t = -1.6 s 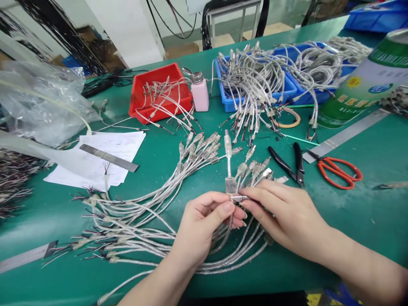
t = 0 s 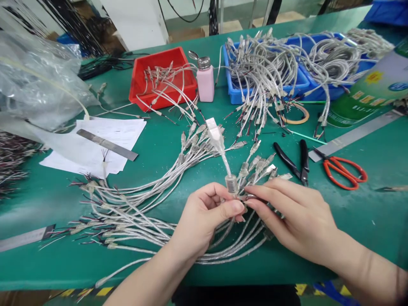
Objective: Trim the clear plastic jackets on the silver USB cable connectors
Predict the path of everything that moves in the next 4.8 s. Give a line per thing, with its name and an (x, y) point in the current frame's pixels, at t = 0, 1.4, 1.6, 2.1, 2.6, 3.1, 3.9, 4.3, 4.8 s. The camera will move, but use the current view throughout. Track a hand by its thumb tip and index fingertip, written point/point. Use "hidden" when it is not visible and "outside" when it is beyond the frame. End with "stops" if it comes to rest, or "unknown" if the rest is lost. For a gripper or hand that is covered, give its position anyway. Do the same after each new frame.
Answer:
silver USB cable with clear ferrite: (231, 184) (236, 187) (237, 187) (237, 185) (237, 184) (237, 179) (221, 178) (222, 177) (228, 181)
slim metal utility knife: (246, 198) (245, 198) (245, 198) (242, 200) (267, 183) (280, 149) (286, 155) (293, 161) (303, 169)
black-handled flush cutters: (296, 164) (296, 164) (296, 164) (296, 164) (296, 164) hidden hidden (332, 153) (391, 167)
left hand: (245, 203)/(233, 204) (249, 212)/(231, 208) (248, 212)/(232, 208) (248, 211)/(232, 207) (249, 205)/(235, 204) (239, 193)/(239, 196) (225, 191)/(225, 181) (225, 192)/(226, 181) (229, 195)/(229, 184)
right hand: (254, 202)/(249, 192) (251, 204)/(248, 194) (250, 203)/(249, 195) (252, 204)/(248, 198) (268, 186)/(265, 180) (284, 156)/(280, 140) (282, 152)/(284, 153) (312, 137)/(314, 146) (379, 142)/(358, 131)

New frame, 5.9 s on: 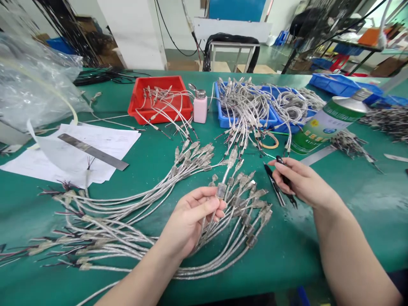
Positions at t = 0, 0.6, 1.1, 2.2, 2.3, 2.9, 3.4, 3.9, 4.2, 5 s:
silver USB cable with clear ferrite: (221, 190) (226, 198) (233, 201) (232, 199) (233, 199) (237, 202) (231, 201) (232, 203) (232, 199) (236, 202)
black-handled flush cutters: (286, 181) (226, 203) (232, 191) (234, 206) (231, 202) (246, 188) (231, 196) (237, 189) (232, 202) (245, 186)
left hand: (219, 199)/(218, 193) (228, 209)/(226, 204) (234, 211)/(233, 206) (233, 208)/(229, 202) (233, 210)/(229, 205) (236, 213)/(237, 205) (232, 213)/(230, 209) (231, 213)/(230, 207) (232, 208)/(229, 204) (238, 214)/(232, 204)
right hand: (275, 165)/(269, 165) (228, 210)/(219, 195) (236, 201)/(231, 203) (234, 211)/(225, 201) (232, 209)/(229, 207) (241, 188)/(238, 195) (236, 203)/(230, 207) (240, 193)/(232, 202) (234, 209)/(224, 198) (240, 186)/(240, 195)

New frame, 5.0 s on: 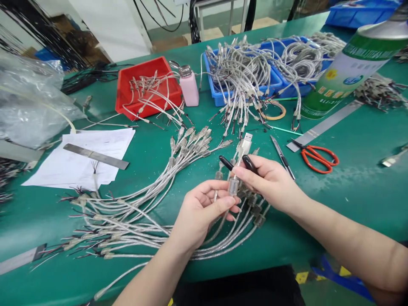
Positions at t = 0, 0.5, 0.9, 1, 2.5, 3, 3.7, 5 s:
black-handled flush cutters: (241, 167) (229, 191) (233, 182) (227, 189) (230, 177) (233, 170) (240, 170) (240, 166)
left hand: (236, 198)/(231, 188) (231, 200)/(227, 194) (232, 197)/(227, 189) (231, 196)/(227, 191) (233, 199)/(231, 192) (233, 195)/(231, 185) (234, 194)/(231, 184) (240, 206)/(229, 189)
right hand: (235, 169)/(239, 178) (232, 202)/(223, 193) (238, 183)/(227, 189) (234, 192)/(222, 183) (233, 185)/(231, 188) (234, 175)/(238, 186) (238, 167)/(238, 173) (235, 172)/(232, 172)

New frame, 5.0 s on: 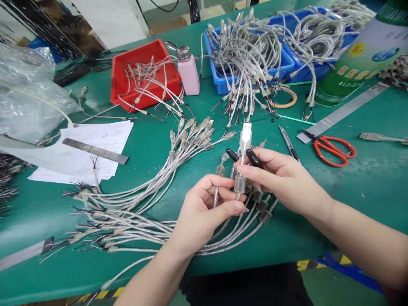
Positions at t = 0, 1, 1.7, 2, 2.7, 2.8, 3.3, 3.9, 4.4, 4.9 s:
silver USB cable with clear ferrite: (240, 184) (222, 174) (239, 186) (233, 185) (236, 183) (238, 183) (237, 179) (236, 180) (240, 184) (237, 184)
black-handled flush cutters: (246, 161) (267, 148) (243, 166) (234, 194) (232, 189) (232, 174) (232, 180) (233, 167) (244, 165) (233, 176)
left hand: (246, 205)/(234, 186) (229, 206)/(238, 227) (242, 201)/(235, 192) (239, 198)/(230, 194) (239, 195)/(236, 193) (242, 196)/(240, 193) (240, 193)/(235, 190) (237, 193)/(241, 195) (241, 195)/(235, 189) (238, 197)/(234, 191)
right hand: (240, 168)/(237, 168) (255, 154)/(264, 167) (250, 171)/(235, 170) (239, 199)/(225, 180) (234, 197)/(230, 190) (239, 181)/(239, 188) (237, 187)/(235, 188) (244, 167)/(245, 182) (242, 170)/(239, 176) (241, 183)/(237, 188)

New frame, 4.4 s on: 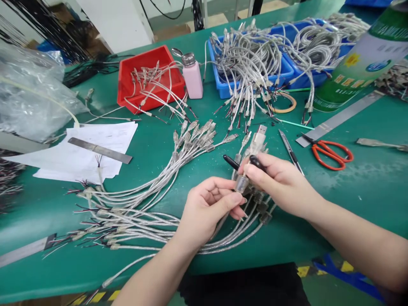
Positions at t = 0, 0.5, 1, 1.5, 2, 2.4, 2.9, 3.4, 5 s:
black-handled flush cutters: (245, 165) (234, 175) (240, 162) (253, 162) (232, 185) (238, 188) (249, 166) (249, 170) (251, 171)
left hand: (243, 194)/(237, 188) (240, 196)/(236, 190) (242, 195)/(244, 193) (248, 205)/(243, 192) (238, 193)/(238, 200) (237, 191)/(238, 201) (246, 203)/(240, 203) (251, 214)/(238, 208) outside
right hand: (243, 169)/(240, 176) (242, 182)/(238, 187) (248, 165)/(241, 176) (248, 164)/(253, 174) (238, 193)/(229, 185) (243, 187)/(231, 184) (245, 168)/(248, 178) (247, 167)/(237, 176) (241, 185)/(233, 167)

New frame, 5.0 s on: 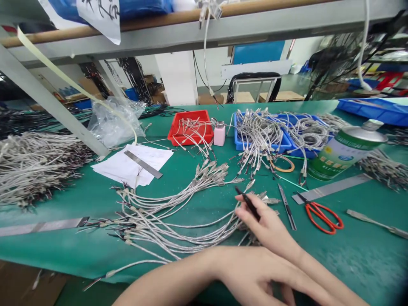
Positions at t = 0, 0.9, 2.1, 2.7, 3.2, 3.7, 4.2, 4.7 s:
black-handled flush cutters: (249, 204) (262, 199) (261, 194) (260, 196) (257, 196) (256, 198) (254, 199) (252, 205)
small bunch of silver USB cables: hidden (208, 171) (207, 158) (212, 169) (203, 175) (197, 179) (207, 178) (177, 167)
left hand: outside (221, 183)/(219, 173) (214, 169)/(215, 167) (220, 173)/(218, 169) (205, 185)/(204, 184) (197, 182)/(197, 183) (221, 190)/(218, 182) (184, 159)/(191, 164)
right hand: (240, 211)/(237, 199) (253, 200)/(249, 197) (255, 195)/(251, 194) (254, 195)/(250, 195) (252, 196)/(249, 196) (251, 199)/(248, 197) (250, 201)/(246, 198) (248, 205)/(244, 203)

